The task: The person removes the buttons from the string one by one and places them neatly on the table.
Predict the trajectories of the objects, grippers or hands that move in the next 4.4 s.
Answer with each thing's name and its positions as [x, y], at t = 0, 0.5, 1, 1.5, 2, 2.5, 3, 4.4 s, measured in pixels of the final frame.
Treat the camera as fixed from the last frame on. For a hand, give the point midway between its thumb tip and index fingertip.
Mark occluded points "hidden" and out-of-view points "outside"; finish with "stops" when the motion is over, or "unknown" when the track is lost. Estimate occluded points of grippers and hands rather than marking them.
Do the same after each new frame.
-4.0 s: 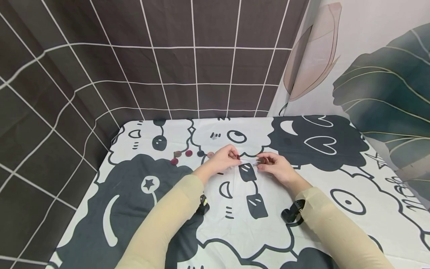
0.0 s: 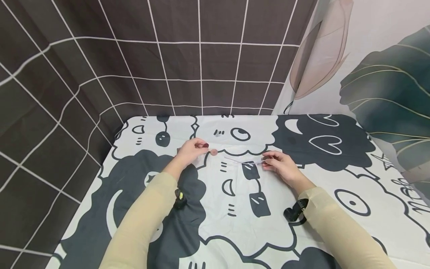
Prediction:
dark red button: [206, 146] [202, 145] [197, 146] [192, 146] [190, 152] [190, 155] [190, 157] hidden
left hand: [209, 147] [204, 146] [199, 147] [195, 147] [193, 154] [193, 157] [192, 159] [200, 152]

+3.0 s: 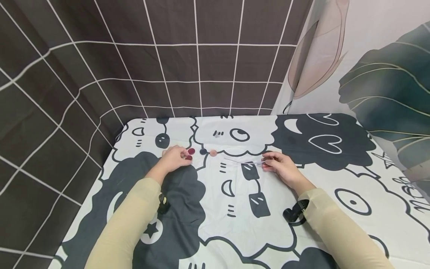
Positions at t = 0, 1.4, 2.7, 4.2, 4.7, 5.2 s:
left hand: [192, 160] [199, 153] [217, 152] [236, 154] [248, 156] [257, 161]

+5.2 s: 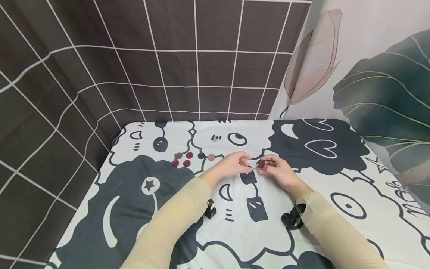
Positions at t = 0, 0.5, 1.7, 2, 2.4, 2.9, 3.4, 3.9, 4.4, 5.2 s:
brown button: [260, 164] [258, 163] [255, 164] [254, 163] [251, 163] [247, 161] [241, 158] [235, 155] [230, 153] [219, 150]
left hand: [254, 164] [259, 165] [261, 167] [259, 166] [257, 166] [253, 164] [247, 160] [241, 157] [235, 154] [224, 150]

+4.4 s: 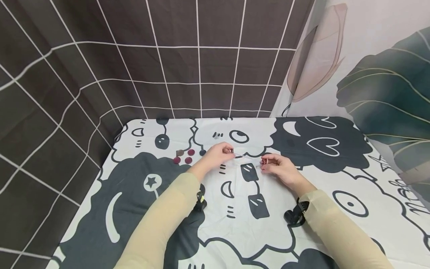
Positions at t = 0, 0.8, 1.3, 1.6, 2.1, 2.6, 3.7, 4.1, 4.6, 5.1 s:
brown button: [232, 151] [221, 148] [212, 146] [208, 145] [202, 146] [199, 151] [199, 160] stops
left hand: [237, 152] [226, 148] [217, 146] [213, 145] [207, 147] [204, 153] [203, 162] [203, 156] [207, 151] [216, 149]

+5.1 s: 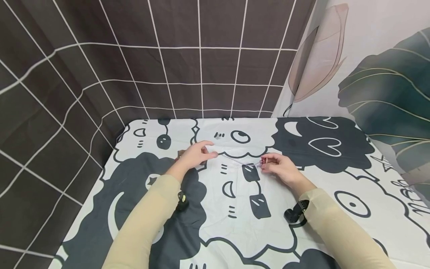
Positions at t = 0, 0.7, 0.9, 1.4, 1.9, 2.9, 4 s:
left hand: [218, 149] [225, 151] [227, 151] [231, 152] [236, 154] [248, 156] [262, 159]

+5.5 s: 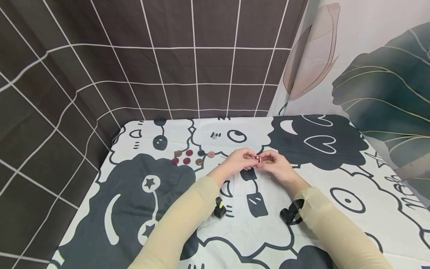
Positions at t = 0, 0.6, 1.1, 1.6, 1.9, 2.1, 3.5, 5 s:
red button: [257, 158] [251, 155] [246, 154] [241, 153] [238, 152] [236, 151] [222, 150] [210, 147]
left hand: [261, 160] [255, 156] [250, 155] [244, 154] [242, 153] [239, 152] [226, 151] [215, 146]

